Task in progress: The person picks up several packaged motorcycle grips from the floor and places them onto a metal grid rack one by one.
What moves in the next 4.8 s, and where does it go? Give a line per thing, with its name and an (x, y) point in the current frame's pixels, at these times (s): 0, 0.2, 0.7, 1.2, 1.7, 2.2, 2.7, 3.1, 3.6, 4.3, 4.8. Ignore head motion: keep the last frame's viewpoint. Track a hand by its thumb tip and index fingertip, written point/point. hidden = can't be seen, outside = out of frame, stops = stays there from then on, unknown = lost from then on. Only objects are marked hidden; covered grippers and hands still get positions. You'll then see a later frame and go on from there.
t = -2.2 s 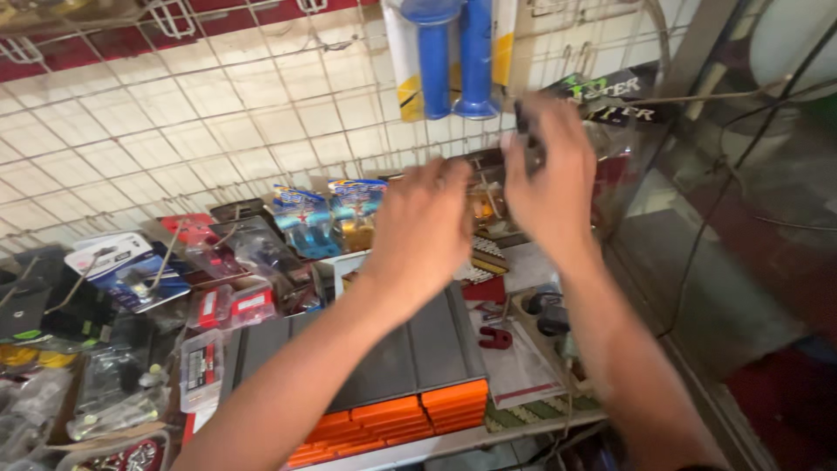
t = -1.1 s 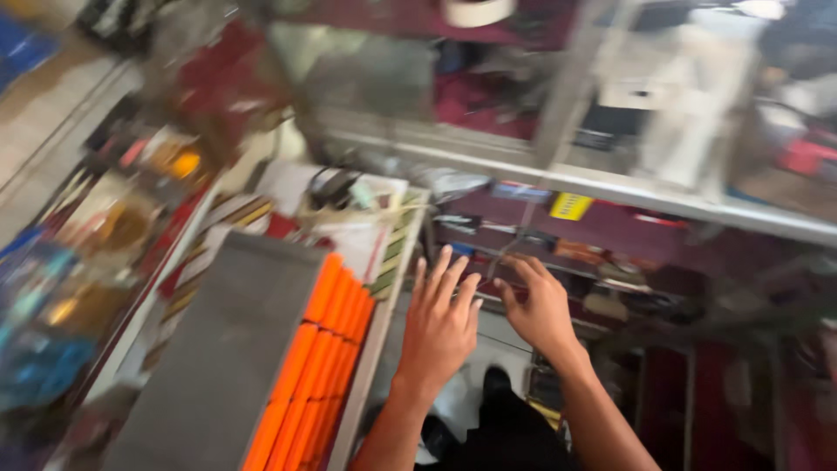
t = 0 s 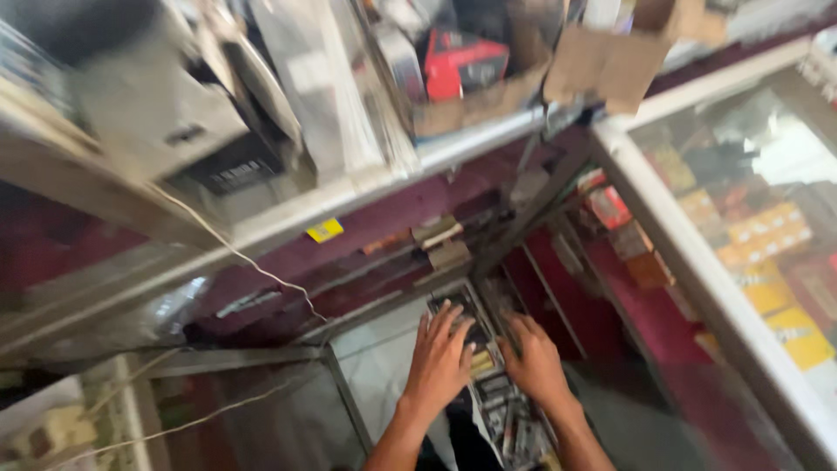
black grips in clear and grey pack: (451, 306) (451, 306) (451, 306) (451, 306) (467, 323) (457, 329) (453, 334) (448, 335) (414, 337) outside outside
left hand: (471, 348)/(469, 321) (459, 352)/(461, 326) (458, 346)/(457, 330) (470, 338)/(466, 329) (472, 335)/(460, 330) (465, 336)/(464, 332) (460, 328)/(462, 329) (447, 326)/(446, 330) (419, 350)/(421, 349) (401, 382)/(381, 367) outside
right hand: (502, 345)/(505, 318) (488, 335)/(490, 311) (493, 330)/(492, 315) (494, 320)/(497, 313) (487, 325)/(497, 312) (495, 318)/(501, 317) (488, 311)/(486, 308) (481, 306)/(480, 305) (455, 318)/(454, 317) (463, 331)/(452, 330) (377, 415)/(358, 399)

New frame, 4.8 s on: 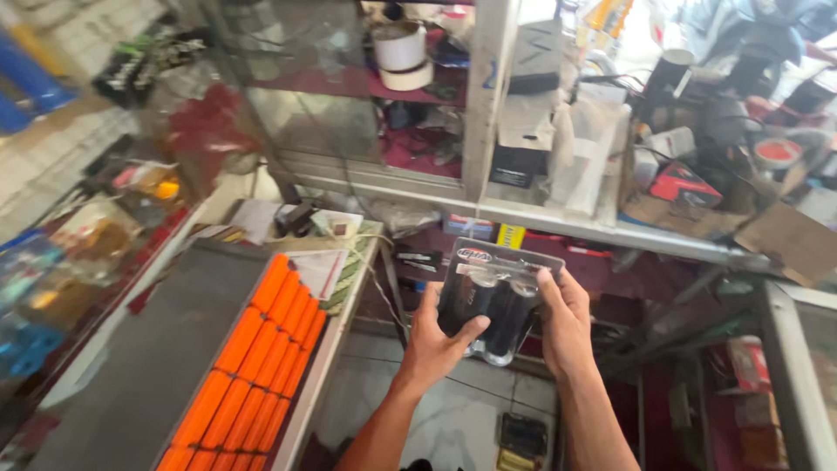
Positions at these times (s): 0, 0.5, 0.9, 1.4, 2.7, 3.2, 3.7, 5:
black grips in clear and grey pack: (494, 301) (366, 259) (175, 184) (42, 143) outside outside outside outside
left hand: (488, 319)/(461, 291) (369, 258)/(334, 240) (123, 67)/(65, 64) outside outside outside outside (214, 117)/(180, 59)
right hand: (539, 274)/(526, 262) (396, 233)/(404, 180) (175, 127)/(180, 75) outside outside outside outside (222, 101)/(196, 52)

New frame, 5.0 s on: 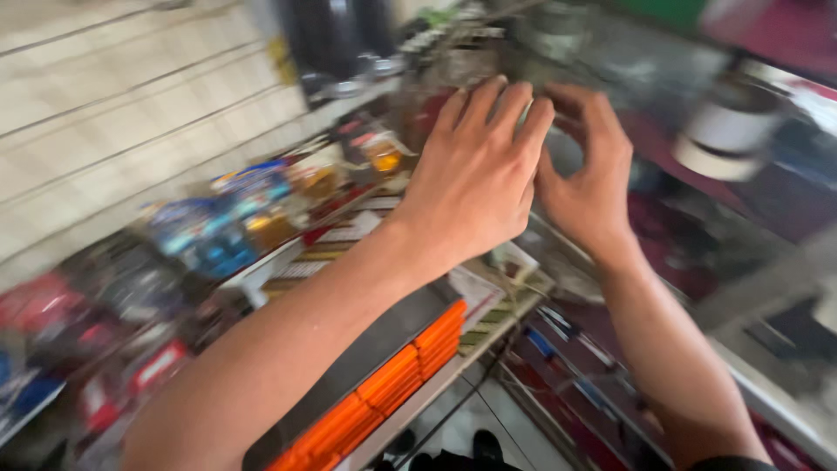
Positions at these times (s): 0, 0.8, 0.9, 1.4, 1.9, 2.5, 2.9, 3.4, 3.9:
left hand: (526, 164)/(540, 99) (733, 436)/outside (728, 468)/outside outside outside outside outside outside outside
right hand: (534, 142)/(548, 87) outside outside outside outside outside outside outside outside

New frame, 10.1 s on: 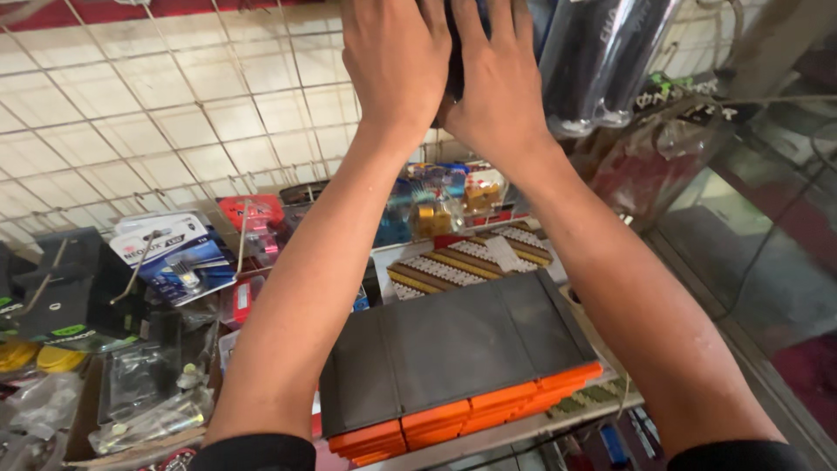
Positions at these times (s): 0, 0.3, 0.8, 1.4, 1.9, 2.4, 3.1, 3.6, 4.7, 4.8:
dark blue grips in clear pack: (454, 59) (455, 59) (467, 108) stops
left hand: outside (435, 9)/outside (463, 131)/(438, 60) outside outside outside outside outside outside outside
right hand: (435, 90)/outside (440, 91)/outside (479, 184)/(488, 76) outside outside outside outside outside outside outside

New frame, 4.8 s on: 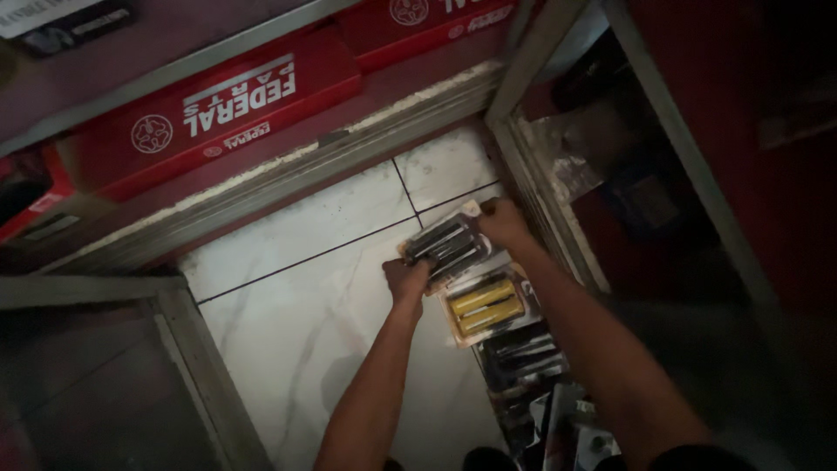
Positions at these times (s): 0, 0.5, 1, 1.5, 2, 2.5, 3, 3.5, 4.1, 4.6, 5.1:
black grips in orange-backed pack: (447, 247) (423, 224) (344, 185) hidden hidden hidden hidden hidden hidden hidden hidden
left hand: (432, 263)/(414, 265) (410, 239)/(393, 229) (341, 237)/(280, 219) unknown
right hand: (475, 221)/(478, 219) (470, 184)/(454, 170) (439, 82)/(433, 113) unknown

